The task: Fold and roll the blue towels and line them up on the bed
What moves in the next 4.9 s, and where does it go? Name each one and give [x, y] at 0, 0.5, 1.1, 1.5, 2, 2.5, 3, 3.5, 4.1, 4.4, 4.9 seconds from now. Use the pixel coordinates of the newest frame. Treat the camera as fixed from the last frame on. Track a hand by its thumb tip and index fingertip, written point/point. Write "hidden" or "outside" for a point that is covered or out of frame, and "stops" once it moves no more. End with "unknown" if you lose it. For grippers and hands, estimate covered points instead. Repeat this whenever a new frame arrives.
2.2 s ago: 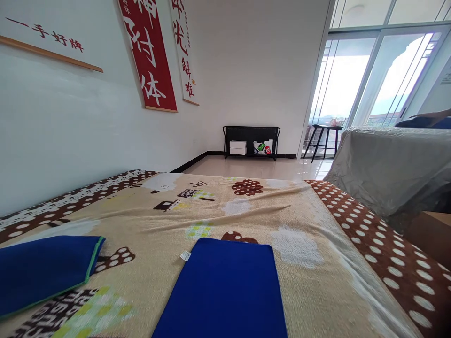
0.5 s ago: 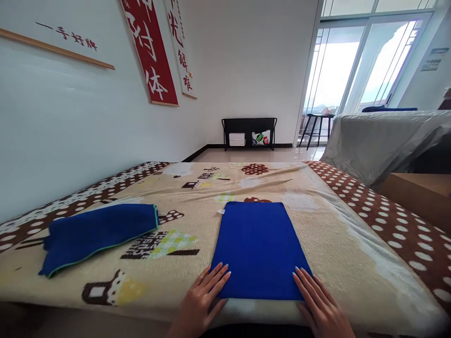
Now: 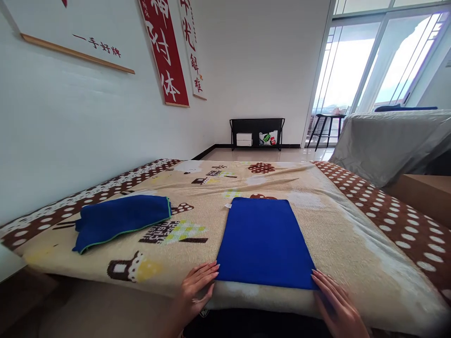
left hand: [211, 282]/[222, 274] [212, 279]/[220, 274] [215, 268]/[217, 270] [213, 270]/[220, 270] [226, 269]/[222, 272] [237, 285]/[251, 274] [253, 293]/[266, 273] [231, 285]/[244, 271] [213, 272]/[223, 262] [208, 271]/[219, 268] [212, 272]/[218, 271]
right hand: [318, 298]/[313, 277] [320, 295]/[314, 279] [317, 278]/[317, 276] [316, 277]/[318, 269] [316, 284]/[316, 275] [315, 283]/[314, 276] [288, 299]/[286, 275] [302, 298]/[296, 275] [319, 285]/[313, 275] [323, 283]/[317, 276] [323, 282]/[318, 280]

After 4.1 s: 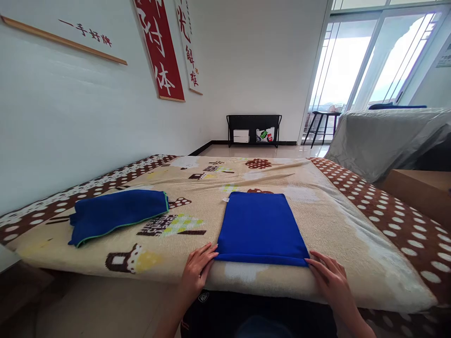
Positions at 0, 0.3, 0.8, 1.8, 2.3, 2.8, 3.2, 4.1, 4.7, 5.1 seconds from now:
left hand: [211, 261]/[221, 252] [207, 260]/[217, 258] [210, 261]/[216, 261] [246, 264]/[250, 263] [229, 253]/[236, 249] [237, 266]/[245, 250] [258, 264]/[263, 247] [214, 262]/[223, 251] [219, 254]/[220, 256] [215, 260]/[225, 252]
right hand: [312, 270]/[306, 261] [315, 268]/[310, 262] [315, 267]/[310, 265] [285, 268]/[282, 265] [298, 265]/[289, 257] [290, 267]/[283, 252] [271, 264]/[265, 248] [308, 270]/[302, 255] stops

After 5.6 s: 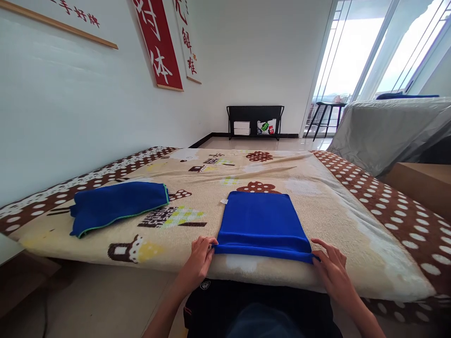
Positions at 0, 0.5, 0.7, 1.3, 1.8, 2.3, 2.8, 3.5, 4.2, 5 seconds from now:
left hand: [212, 250]/[219, 246] [250, 255]/[262, 244] [236, 251]/[242, 236] [237, 245]/[240, 232] [261, 251]/[268, 237] [231, 243]/[235, 234] [242, 242]/[244, 229] [218, 248]/[230, 237] [255, 247]/[264, 236] [252, 243]/[255, 234]
right hand: [314, 260]/[310, 255] [274, 258]/[264, 244] [284, 256]/[281, 240] [286, 249]/[286, 234] [271, 250]/[264, 237] [291, 248]/[288, 236] [284, 245]/[283, 231] [308, 253]/[301, 243] [276, 250]/[265, 238] [274, 242]/[271, 231]

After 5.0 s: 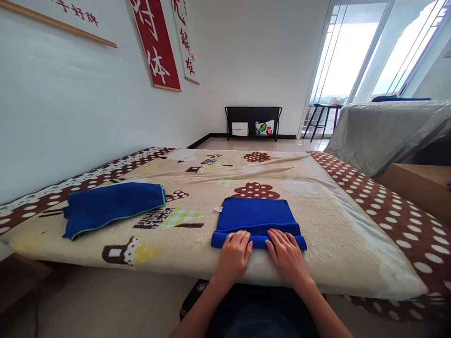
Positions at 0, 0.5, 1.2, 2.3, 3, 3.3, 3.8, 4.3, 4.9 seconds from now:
left hand: [248, 244]/[252, 235] [255, 245]/[259, 234] [248, 243]/[251, 234] [227, 239]/[228, 235] [237, 235]/[238, 228] [247, 233]/[248, 223] [254, 233]/[257, 225] [219, 246]/[228, 235] [218, 242]/[226, 239]
right hand: [271, 243]/[267, 232] [264, 243]/[258, 233] [264, 240]/[260, 231] [280, 236]/[281, 230] [269, 234]/[270, 228] [268, 233]/[270, 225] [265, 233]/[263, 226] [299, 247]/[291, 239] [299, 245]/[292, 242]

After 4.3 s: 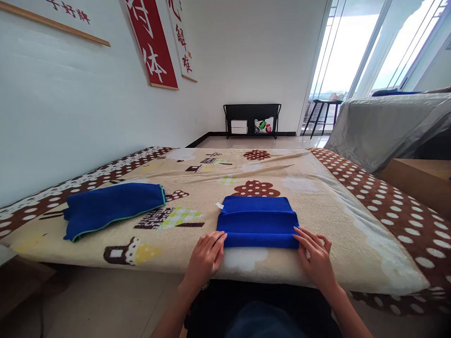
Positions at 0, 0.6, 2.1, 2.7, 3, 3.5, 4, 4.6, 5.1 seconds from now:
left hand: [220, 245]/[229, 234] [218, 241]/[227, 238] [245, 241]/[247, 232] [220, 215]/[223, 216] [226, 210]/[227, 208] [224, 204]/[223, 203] [225, 200]/[224, 200] [256, 222]/[257, 206] [223, 209]/[225, 201]
right hand: [300, 245]/[292, 237] [300, 242]/[293, 240] [271, 237]/[268, 230] [294, 211]/[292, 213] [288, 207]/[286, 206] [289, 203]/[288, 204] [289, 200]/[288, 201] [260, 219]/[256, 209] [297, 209]/[293, 202]

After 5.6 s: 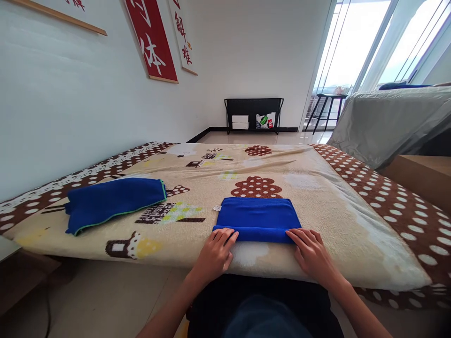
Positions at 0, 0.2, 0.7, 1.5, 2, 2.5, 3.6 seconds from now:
left hand: [228, 249]/[240, 234] [227, 242]/[237, 230] [226, 236]/[235, 229] [232, 221]/[233, 214] [222, 237]/[231, 224] [226, 228]/[234, 228] [223, 229]/[235, 215]
right hand: [299, 247]/[287, 233] [298, 243]/[287, 231] [293, 234]/[287, 234] [287, 224]/[286, 216] [296, 238]/[287, 224] [291, 232]/[281, 225] [294, 229]/[283, 215]

